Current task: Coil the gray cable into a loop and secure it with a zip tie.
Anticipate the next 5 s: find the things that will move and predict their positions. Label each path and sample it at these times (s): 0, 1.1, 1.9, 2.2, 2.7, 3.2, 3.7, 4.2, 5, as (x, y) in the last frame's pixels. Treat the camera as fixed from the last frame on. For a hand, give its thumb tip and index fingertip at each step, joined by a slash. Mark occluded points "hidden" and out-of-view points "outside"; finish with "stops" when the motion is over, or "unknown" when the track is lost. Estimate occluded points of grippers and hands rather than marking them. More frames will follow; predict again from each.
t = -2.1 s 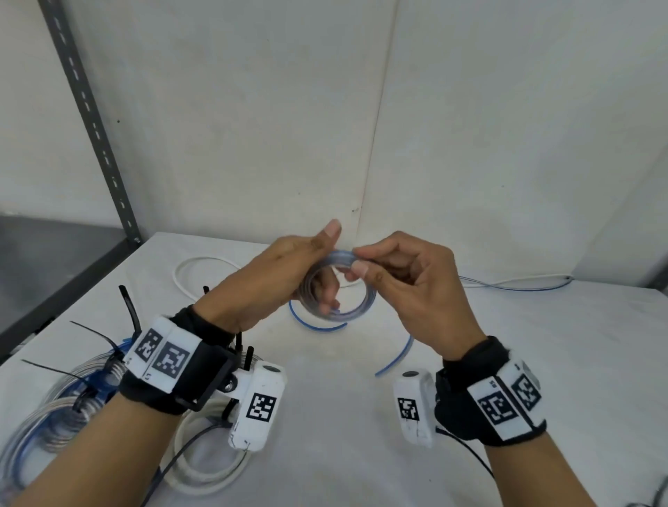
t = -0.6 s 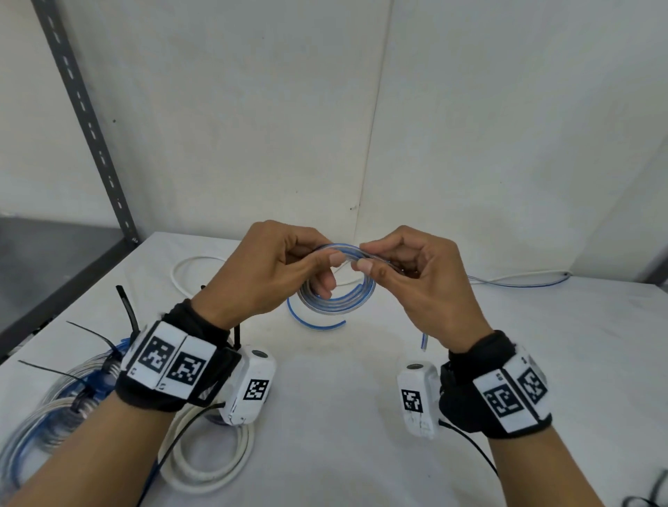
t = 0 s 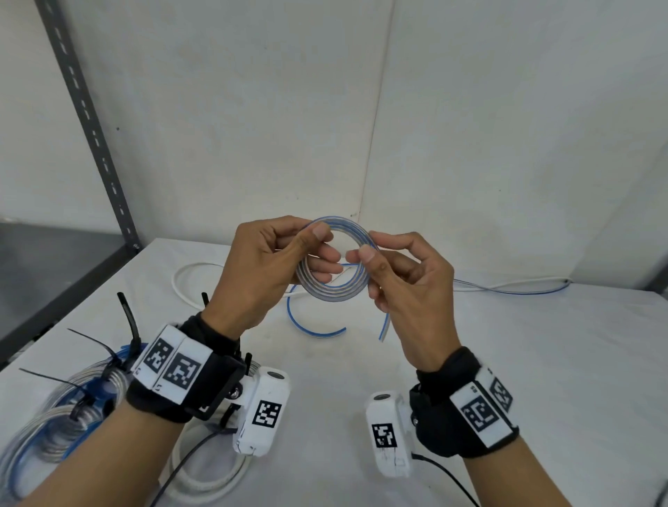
gray-and-blue coiled cable: (334, 259) (350, 265) (337, 269) (342, 281) (333, 297) (333, 304) (426, 381) (467, 438) (406, 342)
black zip tie: hidden hidden hidden hidden hidden hidden hidden outside (472, 382)
left hand: (322, 229)/(330, 240) (335, 250)/(341, 256) (328, 252)/(330, 250) (330, 238)/(342, 273) (337, 249)/(336, 285) (330, 262)/(331, 300) (428, 338)/(416, 370) (467, 388)/(450, 422) (390, 308)/(389, 341)
right hand: (369, 250)/(373, 249) (382, 254)/(375, 237) (367, 260)/(370, 244) (365, 267)/(368, 245) (359, 270)/(358, 261) (349, 292)/(349, 276) (454, 359)/(454, 347) outside (463, 356)/(456, 351)

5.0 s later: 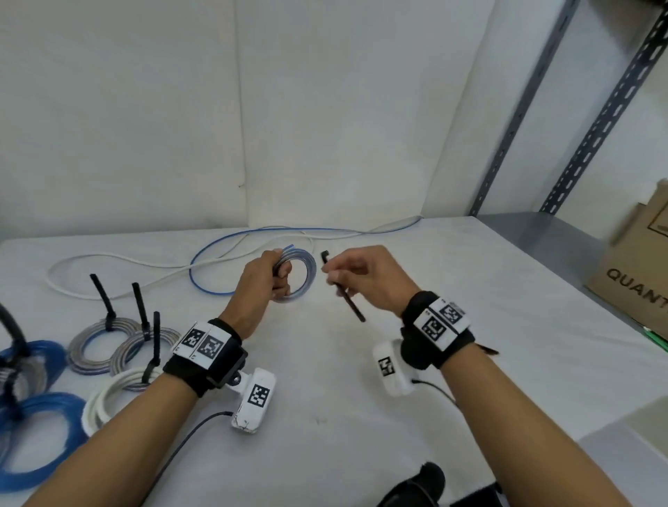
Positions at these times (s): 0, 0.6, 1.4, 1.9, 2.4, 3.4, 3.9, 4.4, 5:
gray-and-blue coiled cable: (293, 274) (237, 253) (226, 251) (240, 253) (245, 253) (250, 251) (257, 265) (277, 300) (279, 296)
black zip tie: (343, 290) (277, 248) (259, 245) (260, 263) (261, 263) (267, 262) (270, 266) (289, 290) (292, 265)
left hand: (277, 251)/(279, 275) (241, 241)/(244, 264) (236, 240)/(255, 238) (245, 246)/(268, 243) (248, 246)/(271, 244) (255, 246)/(275, 242) (266, 255)/(286, 269) (284, 282)/(296, 299) (289, 267)/(300, 297)
right hand: (336, 274)/(329, 271) (263, 263)/(257, 260) (260, 253)/(248, 264) (269, 267)/(269, 288) (269, 270)/(271, 287) (278, 253)/(272, 277) (285, 242)/(280, 248) (292, 252)/(297, 265) (294, 247)/(280, 269)

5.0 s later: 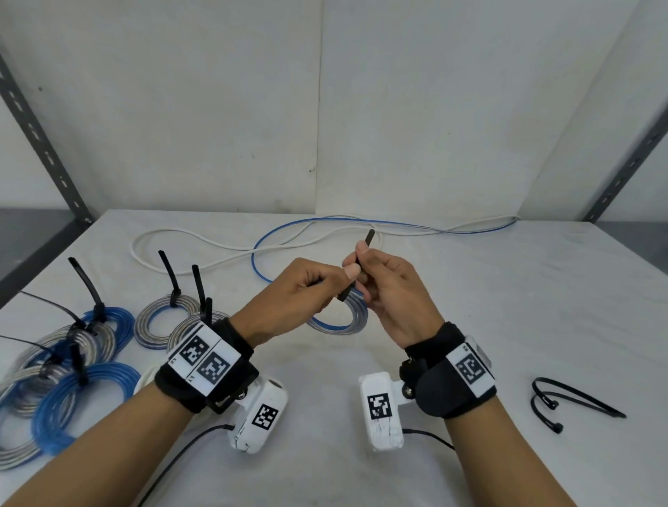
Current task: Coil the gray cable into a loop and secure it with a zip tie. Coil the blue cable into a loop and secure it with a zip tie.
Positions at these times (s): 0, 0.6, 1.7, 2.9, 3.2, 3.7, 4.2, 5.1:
gray-and-blue coiled cable: (338, 312) (344, 316) (230, 354) (123, 398) (125, 388) stops
black zip tie: (357, 266) (370, 260) (250, 267) (156, 309) (154, 316) stops
long blue cable: (329, 218) (329, 218) (329, 218) (329, 218) (329, 218) (322, 234) (319, 220) (341, 115)
left hand: (353, 268)/(363, 304) (358, 278)/(368, 304) (233, 330)/(240, 324) (98, 297)/(127, 286) (138, 243)/(166, 238) (262, 247)/(234, 280) (278, 230)/(294, 213) (256, 158)/(263, 202)
right hand: (362, 244)/(343, 268) (375, 241)/(359, 264) (215, 269)/(245, 281) (182, 365)/(198, 356) (261, 290)/(266, 284) (271, 296)/(270, 296) (326, 239)/(345, 202) (420, 135)/(418, 141)

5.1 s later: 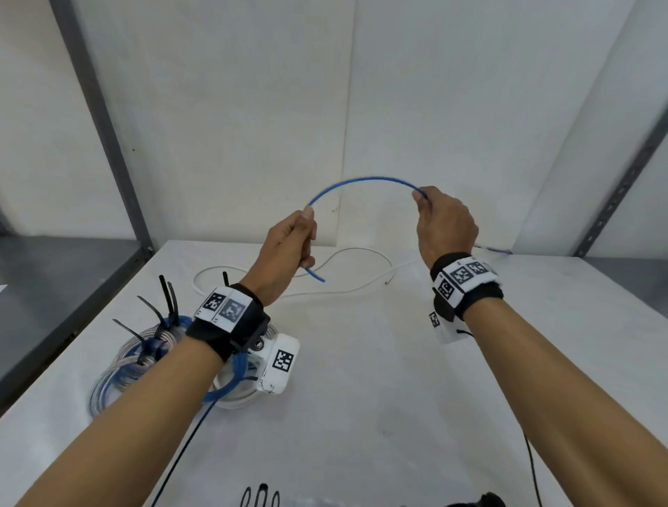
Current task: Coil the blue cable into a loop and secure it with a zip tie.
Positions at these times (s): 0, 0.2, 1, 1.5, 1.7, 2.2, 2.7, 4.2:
long blue cable: (365, 179) (329, 152) (305, 231) (293, 248) (292, 249) (306, 239) (323, 233) (306, 228)
left hand: (309, 209)/(312, 238) (306, 209)/(317, 235) (302, 240)/(326, 242) (310, 262)/(311, 256) (313, 266)/(310, 256) (315, 250)/(318, 259) (330, 235)/(336, 236) (292, 215)/(293, 216)
right hand: (421, 192)/(420, 195) (377, 176)/(379, 178) (338, 239)/(329, 241) (320, 253)/(319, 245) (317, 255)/(315, 254) (331, 242)/(327, 243) (340, 236)/(335, 239) (350, 230)/(343, 222)

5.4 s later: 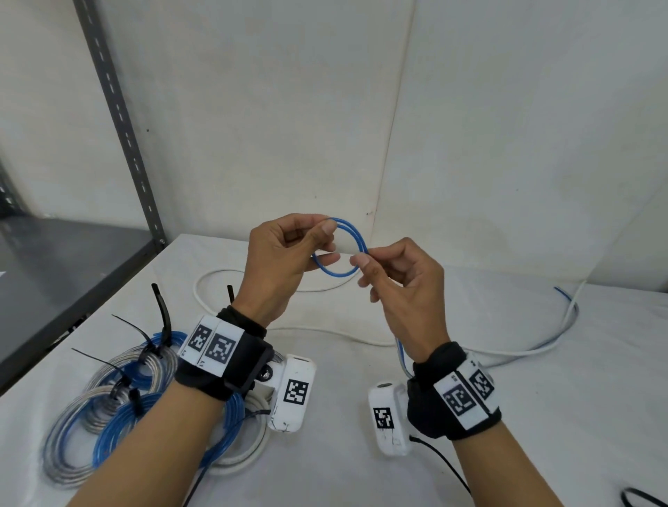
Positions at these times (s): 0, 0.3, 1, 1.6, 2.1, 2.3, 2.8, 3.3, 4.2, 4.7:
long blue cable: (339, 248) (348, 281) (345, 282) (346, 255) (352, 288) (347, 291) (346, 260) (346, 264) (343, 266) (362, 280)
left hand: (329, 225)/(331, 225) (338, 228)/(347, 267) (346, 235)/(332, 272) (321, 214)/(319, 247) (349, 241)/(351, 277) (354, 241)/(337, 275) (326, 216)/(325, 258) (333, 216)/(312, 248) (331, 219)/(313, 252) (357, 238)/(347, 279)
right hand: (363, 256)/(372, 262) (370, 266)/(372, 267) (358, 260)/(356, 261) (376, 247)/(373, 243) (369, 271)/(365, 266) (364, 271)/(361, 265) (367, 259)/(372, 260) (379, 252)/(376, 251) (368, 254)/(370, 253) (374, 260)/(372, 258)

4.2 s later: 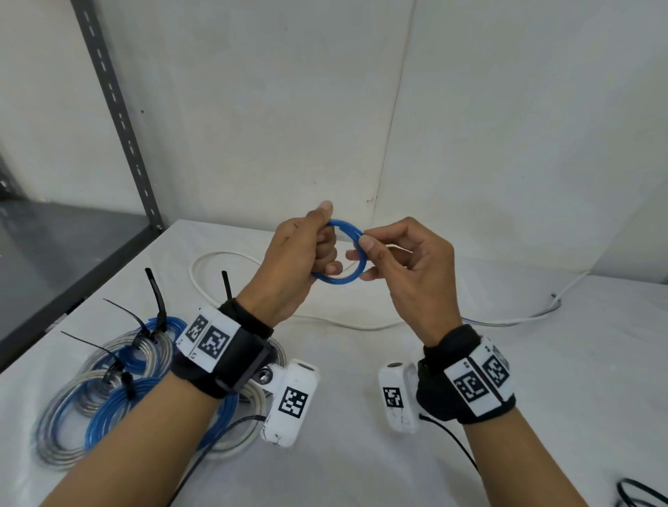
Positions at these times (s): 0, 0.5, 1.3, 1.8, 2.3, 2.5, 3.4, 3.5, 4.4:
long blue cable: (339, 252) (359, 266) (345, 237) (346, 247) (350, 253) (347, 255) (332, 258) (336, 263) (343, 265)
left hand: (328, 203)/(309, 237) (355, 223)/(343, 264) (314, 196)/(322, 235) (338, 201)/(325, 242) (337, 206)/(338, 249) (348, 212)/(340, 252) (331, 209)/(325, 247) (345, 216)/(324, 258) (343, 212)/(332, 253)
right hand: (366, 239)/(368, 239) (372, 246)/(370, 243) (364, 240)/(374, 246) (378, 238)/(374, 228) (375, 240)/(365, 217) (376, 242)/(365, 219) (361, 253)/(369, 254) (362, 256)/(369, 258) (369, 249)/(370, 245)

